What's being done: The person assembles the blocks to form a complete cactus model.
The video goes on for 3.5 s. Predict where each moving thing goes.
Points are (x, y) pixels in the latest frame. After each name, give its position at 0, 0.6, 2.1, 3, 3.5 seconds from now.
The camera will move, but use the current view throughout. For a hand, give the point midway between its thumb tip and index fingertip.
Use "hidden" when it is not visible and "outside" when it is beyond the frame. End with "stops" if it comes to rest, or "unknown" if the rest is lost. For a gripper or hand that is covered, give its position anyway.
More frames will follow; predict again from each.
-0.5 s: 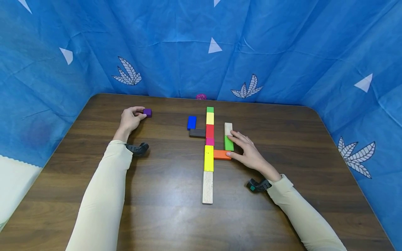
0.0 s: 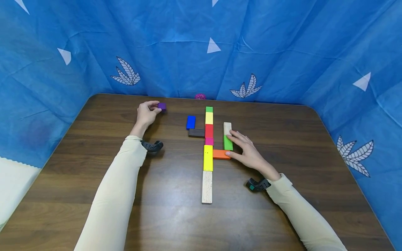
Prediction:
small purple cube block: (162, 107) (187, 110) (191, 113) stops
left hand: (157, 105) (184, 108) (185, 112) stops

